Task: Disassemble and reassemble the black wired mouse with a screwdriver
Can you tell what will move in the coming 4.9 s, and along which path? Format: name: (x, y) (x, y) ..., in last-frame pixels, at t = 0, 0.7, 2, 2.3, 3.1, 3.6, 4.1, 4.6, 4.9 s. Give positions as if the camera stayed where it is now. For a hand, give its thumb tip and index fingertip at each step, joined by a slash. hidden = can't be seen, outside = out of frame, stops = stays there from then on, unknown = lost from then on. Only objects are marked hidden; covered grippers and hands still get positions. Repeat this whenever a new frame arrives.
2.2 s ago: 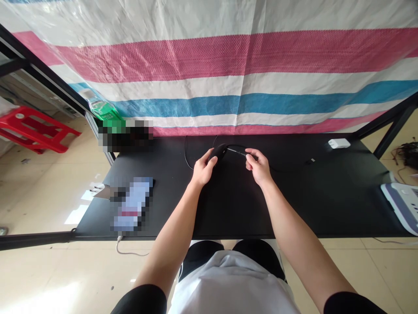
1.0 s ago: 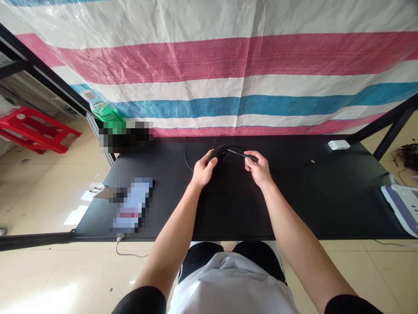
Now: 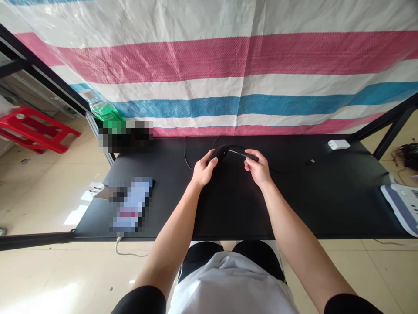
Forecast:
right hand: (246, 157)/(245, 153) (249, 155)/(249, 154) (256, 149)/(246, 155) (249, 152)/(248, 154) (252, 150)/(247, 153) (247, 155)/(248, 152) (249, 151)/(247, 153) stops

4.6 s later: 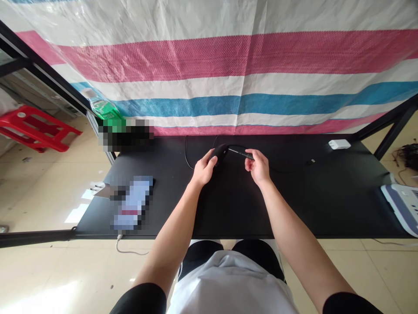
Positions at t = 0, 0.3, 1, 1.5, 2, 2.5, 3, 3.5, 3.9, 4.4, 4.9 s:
right hand: (252, 150)/(246, 153) (250, 150)/(247, 153) (253, 150)/(244, 154) (246, 155)/(248, 152) (250, 151)/(245, 154) (251, 151)/(246, 154) (248, 155)/(249, 150) (251, 150)/(246, 154) (247, 158)/(246, 152) (246, 157)/(246, 153) (246, 163)/(246, 156)

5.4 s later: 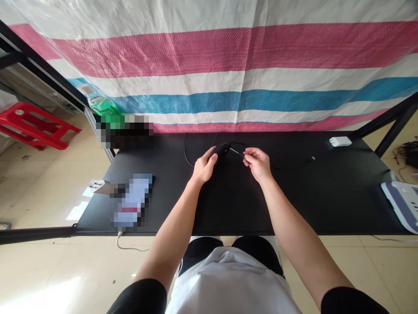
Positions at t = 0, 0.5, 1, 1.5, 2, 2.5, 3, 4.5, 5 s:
black wired mouse (base with orange circuit board): (221, 151) (221, 151) (221, 151) (223, 153) (226, 156) (226, 158) (226, 159) (221, 151) (221, 151)
black mouse top shell: (218, 149) (218, 148) (218, 149) (220, 150) (224, 152) (224, 155) (224, 156) (217, 148) (218, 148)
black-handled screwdriver: (244, 156) (243, 158) (262, 151) stops
left hand: (216, 154)/(215, 147) (214, 153)/(213, 146) (215, 154)/(214, 147) (217, 155)/(216, 148) (217, 156)/(219, 151) (219, 157)/(221, 153) (220, 159)/(222, 153) (214, 153)/(213, 149) (214, 153)/(213, 150)
right hand: (244, 156)/(246, 151) (241, 161)/(244, 151) (262, 154)/(263, 148) (258, 154)/(258, 150) (238, 157)/(236, 156) (238, 158)/(235, 158) (238, 157)/(237, 162) (241, 159)/(238, 163) (241, 160)/(238, 164)

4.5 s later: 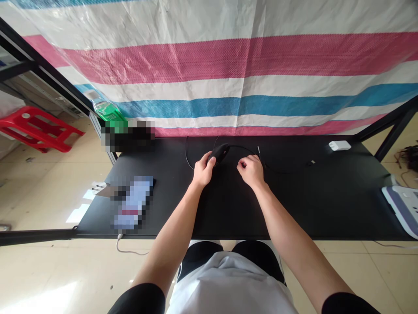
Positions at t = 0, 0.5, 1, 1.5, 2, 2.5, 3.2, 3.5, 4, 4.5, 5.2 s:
black wired mouse (base with orange circuit board): (221, 154) (221, 154) (222, 155) (224, 159) (227, 166) (226, 171) stops
black mouse top shell: (217, 152) (219, 152) (219, 153) (223, 156) (227, 162) (226, 168) (226, 169) (226, 170) (226, 169) (225, 169) (226, 165)
left hand: (214, 156)/(213, 153) (215, 157)/(214, 153) (215, 157)/(215, 154) (219, 162)/(219, 156) (228, 174)/(222, 154) (223, 179)/(225, 158) (220, 181)/(223, 159) (221, 182)/(224, 160) (221, 182)/(224, 158) (220, 182)/(223, 158) (220, 171)/(220, 156)
right hand: (241, 162)/(238, 167) (241, 163)/(238, 168) (242, 164)/(241, 168) (244, 159)/(241, 162) (243, 165)/(240, 156) (226, 177)/(227, 160) (224, 177)/(224, 162) (224, 177)/(224, 163) (223, 177)/(224, 162) (224, 176)/(224, 161) (228, 170)/(230, 158)

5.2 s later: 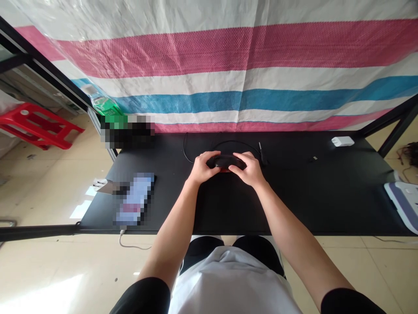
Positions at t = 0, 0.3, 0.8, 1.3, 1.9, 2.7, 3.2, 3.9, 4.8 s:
black mouse top shell: (227, 161) (227, 157) (228, 154) (230, 153) (230, 152) (229, 155) (229, 154) (196, 145) (195, 145)
left hand: (221, 167)/(221, 153) (220, 156)/(217, 155) (217, 153)/(214, 148) (218, 155)/(217, 147) (218, 158)/(217, 152) (221, 162)/(213, 156) (218, 162)/(217, 156) (198, 152)/(193, 149) (199, 154)/(193, 152)
right hand: (229, 166)/(230, 154) (240, 158)/(236, 151) (244, 151)/(241, 156) (246, 149)/(243, 154) (244, 154)/(244, 147) (241, 157)/(243, 145) (240, 156)/(245, 148) (235, 161)/(234, 155) (226, 172)/(228, 157)

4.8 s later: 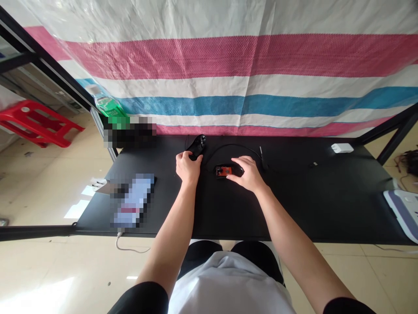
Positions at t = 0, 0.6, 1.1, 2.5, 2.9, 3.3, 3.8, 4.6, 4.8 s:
black wired mouse (base with orange circuit board): (227, 172) (226, 172) (227, 171) (230, 163) (232, 161) (233, 159) (231, 159) stops
left hand: (200, 156)/(194, 155) (201, 153)/(193, 149) (211, 158)/(210, 155) (228, 174)/(222, 153) (227, 170)/(217, 149) (213, 155)/(214, 166) (220, 157)/(219, 163) (217, 160)/(218, 163) (217, 161)/(219, 161)
right hand: (227, 176)/(229, 161) (228, 179)/(227, 161) (228, 178)/(226, 162) (239, 161)/(238, 156) (242, 159)/(241, 153) (244, 158)/(244, 152) (241, 160)/(240, 153) (242, 165)/(237, 154) (241, 164)/(237, 155)

